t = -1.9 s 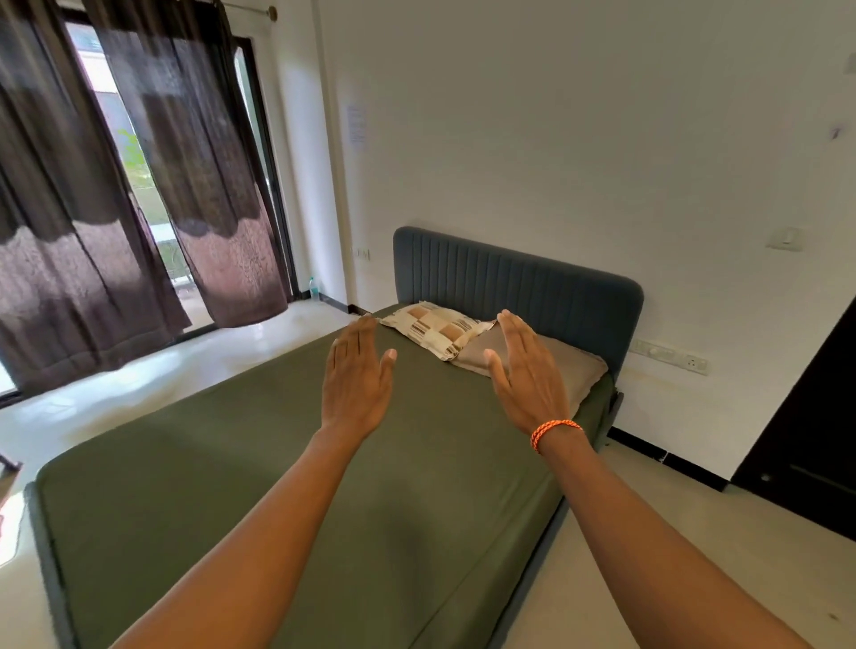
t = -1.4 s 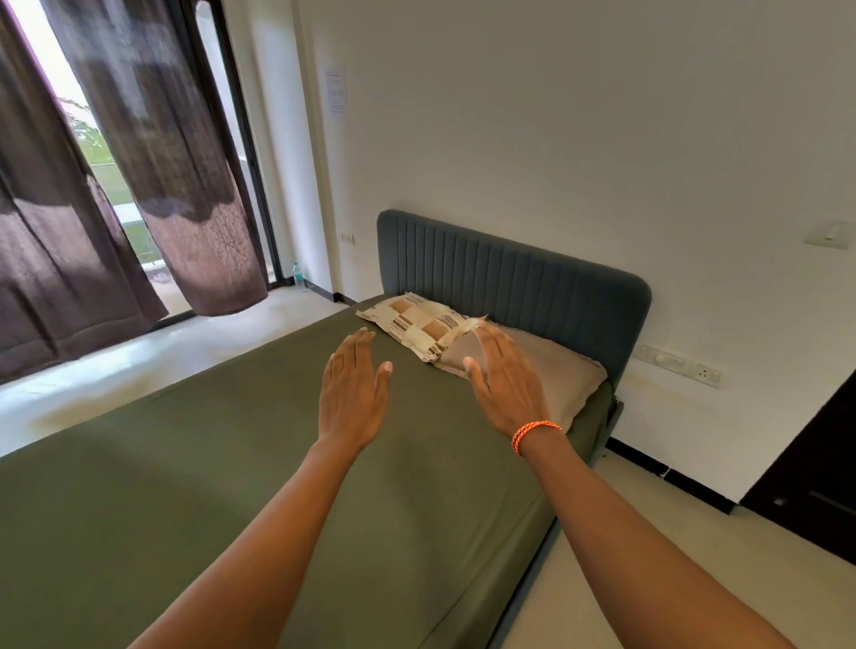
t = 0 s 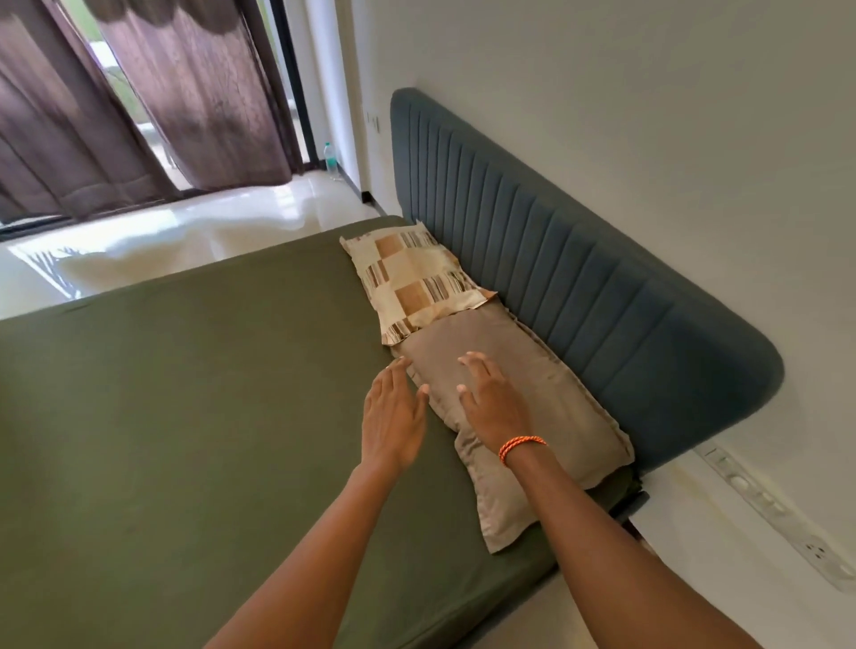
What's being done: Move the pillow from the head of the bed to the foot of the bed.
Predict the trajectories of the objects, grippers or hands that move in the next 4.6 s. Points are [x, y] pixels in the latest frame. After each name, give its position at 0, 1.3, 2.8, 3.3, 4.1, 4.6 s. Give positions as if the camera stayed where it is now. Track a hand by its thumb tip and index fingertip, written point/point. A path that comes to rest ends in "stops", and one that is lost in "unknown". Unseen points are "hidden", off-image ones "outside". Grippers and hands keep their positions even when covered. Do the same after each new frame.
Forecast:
plain taupe pillow: [522, 399] [501, 393] [195, 583] outside outside [45, 510]
left hand: [425, 385]/[407, 359] [472, 402]/[450, 413] [92, 598]/[82, 584] outside outside outside
right hand: [464, 386]/[463, 360] [534, 374]/[549, 356] [280, 491]/[293, 482] outside outside outside

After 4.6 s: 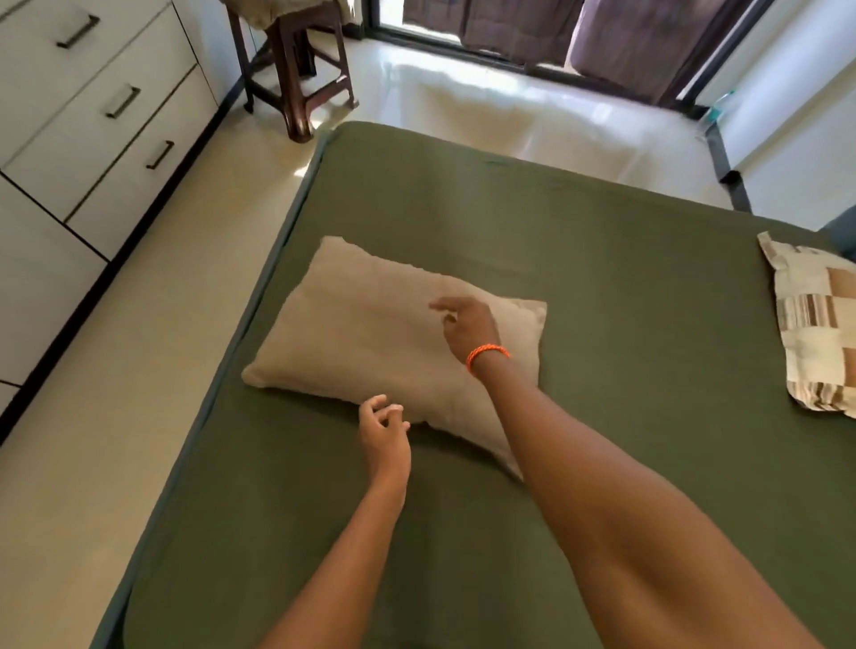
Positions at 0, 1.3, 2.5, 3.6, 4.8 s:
cream and brown patchwork pillow: [819, 325] [819, 325] [819, 325] [828, 327] [805, 508]
left hand: [393, 409]/[389, 399] outside outside outside/[837, 369] outside/[821, 530]
right hand: [452, 322]/[430, 309] outside outside outside outside

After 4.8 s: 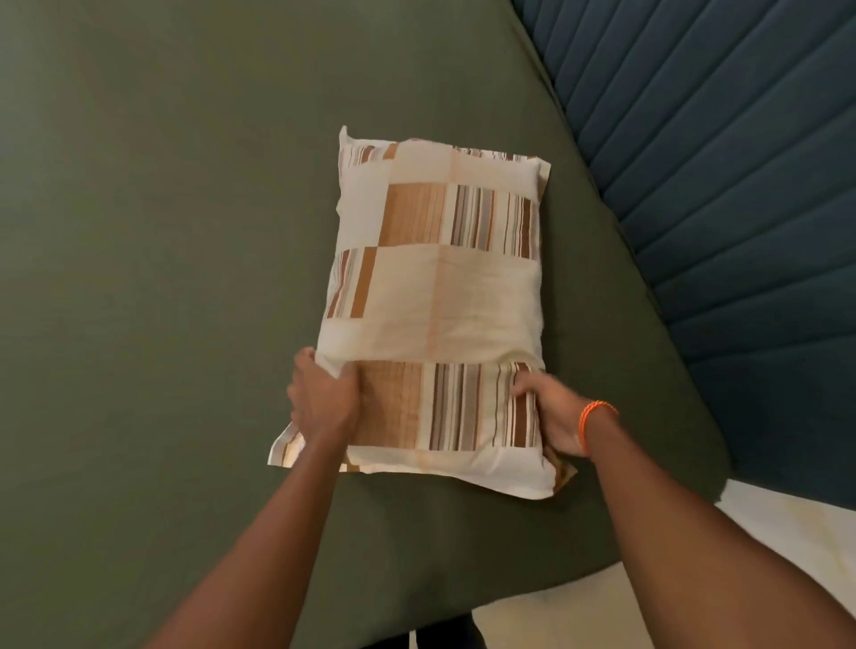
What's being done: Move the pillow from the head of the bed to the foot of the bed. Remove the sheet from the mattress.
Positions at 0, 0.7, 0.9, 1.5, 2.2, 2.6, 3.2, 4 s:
cream and brown patchwork pillow: [435, 308] [406, 351] [341, 348] outside outside stops
left hand: [352, 360]/[318, 352] [324, 370]/[309, 353] [198, 434]/[165, 402] outside outside outside unknown
right hand: [505, 393]/[497, 397] [503, 333]/[495, 317] [439, 335]/[420, 310] outside outside outside unknown

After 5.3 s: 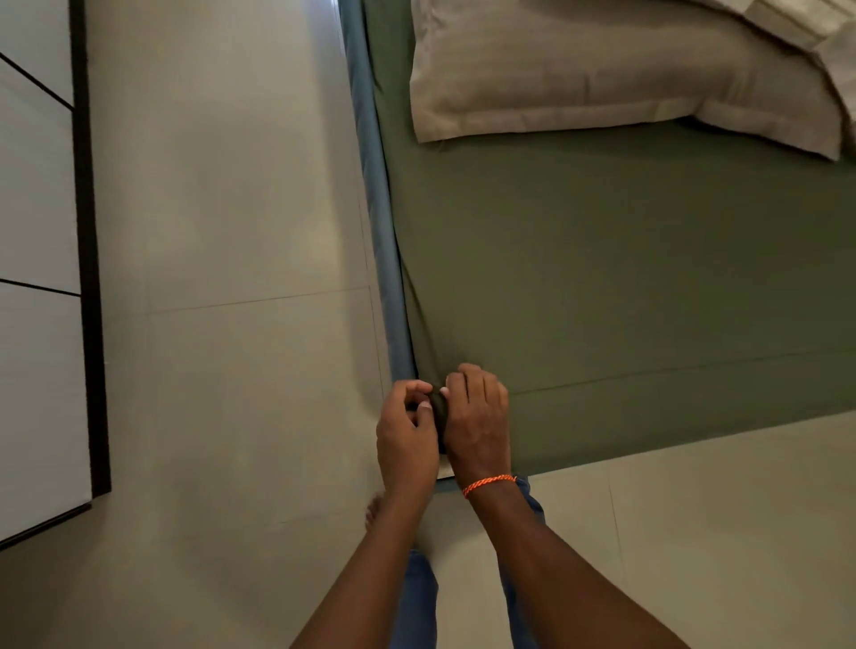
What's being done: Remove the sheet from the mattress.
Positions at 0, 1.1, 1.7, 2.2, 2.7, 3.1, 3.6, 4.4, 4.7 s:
olive green bed sheet: [629, 274] [642, 253] [720, 239] [665, 274] [676, 276] [724, 260] [746, 261] [782, 85] [782, 85]
left hand: [422, 404]/[430, 388] [473, 328]/[475, 351] [594, 224]/[597, 244] [472, 375]/[411, 367] [473, 350]/[477, 360] [580, 272]/[590, 255] [571, 315]/[577, 299] outside outside
right hand: [454, 388]/[456, 384] [495, 317]/[494, 297] [631, 203]/[629, 212] [506, 396]/[530, 403] [521, 350]/[528, 357] [645, 235]/[637, 250] [596, 290]/[589, 301] outside outside

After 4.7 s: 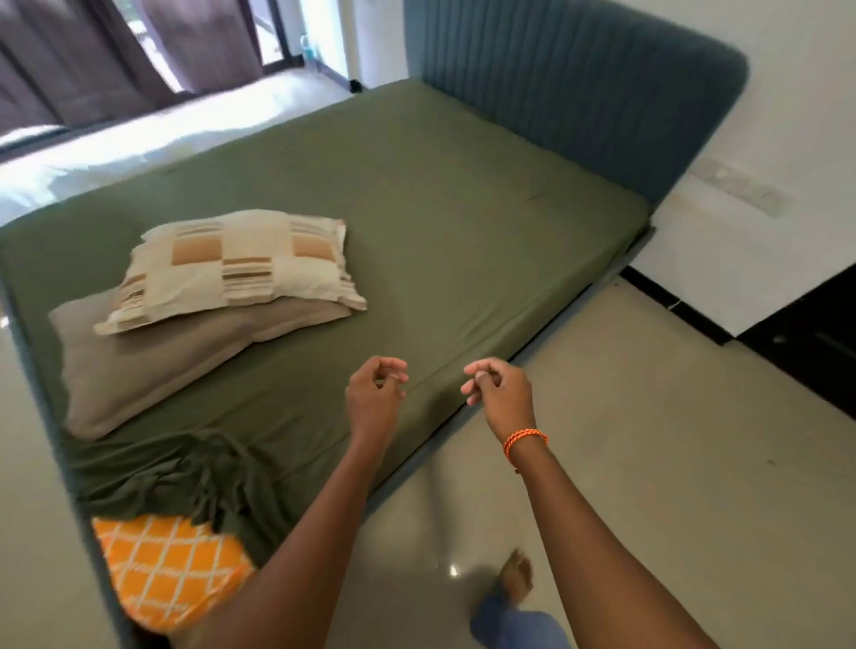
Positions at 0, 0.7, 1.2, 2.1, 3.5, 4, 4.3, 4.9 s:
olive green bed sheet: [388, 254] [388, 254] [388, 254] [388, 254] [549, 200] [557, 192] [551, 196] [559, 186]
left hand: [392, 381]/[406, 372] [597, 234]/[614, 226] [661, 157]/[675, 150] [632, 194]/[630, 196] [628, 200]/[622, 197] [628, 202]/[628, 202] [640, 211]/[634, 212] [636, 202]/[630, 209]
right hand: [486, 378]/[469, 379] [656, 246]/[648, 232] [683, 165]/[673, 162] [641, 195]/[639, 196] [635, 205]/[646, 214] [640, 199]/[640, 204] [645, 209]/[646, 207] [642, 211]/[634, 200]

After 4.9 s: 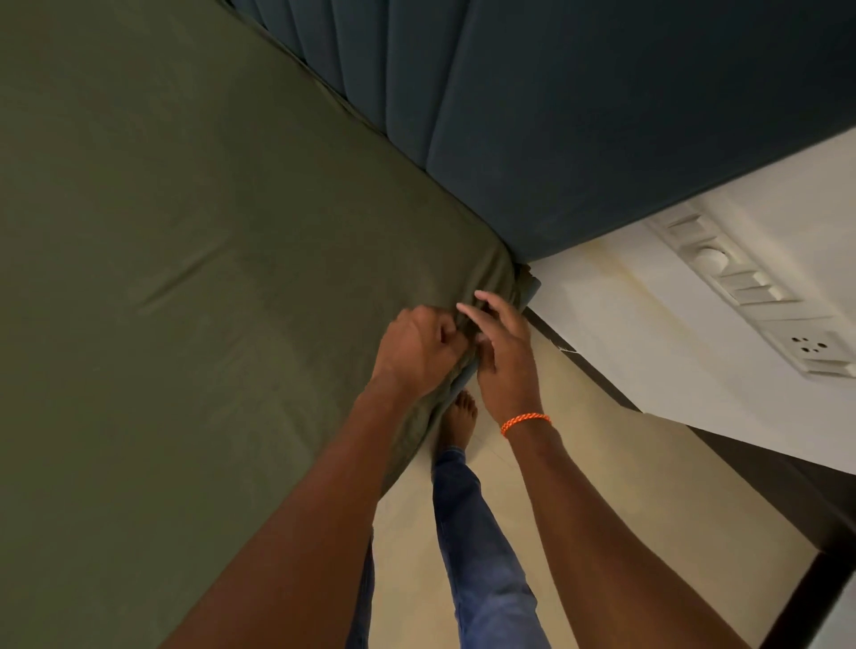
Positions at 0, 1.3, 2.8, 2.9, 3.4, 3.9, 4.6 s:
olive green bed sheet: [201, 308] [89, 359] [41, 391] [39, 390] outside outside [3, 341]
left hand: [460, 333]/[443, 350] [308, 326]/[226, 291] [286, 341]/[285, 353] [296, 346]/[279, 358] [179, 326]/[228, 329] [147, 365]/[171, 362] [265, 255]/[229, 225]
right hand: [482, 339]/[460, 306] [396, 311]/[460, 274] [333, 331]/[353, 332] [398, 323]/[403, 322] [254, 408]/[253, 438] [180, 467]/[212, 475] [283, 207]/[304, 192]

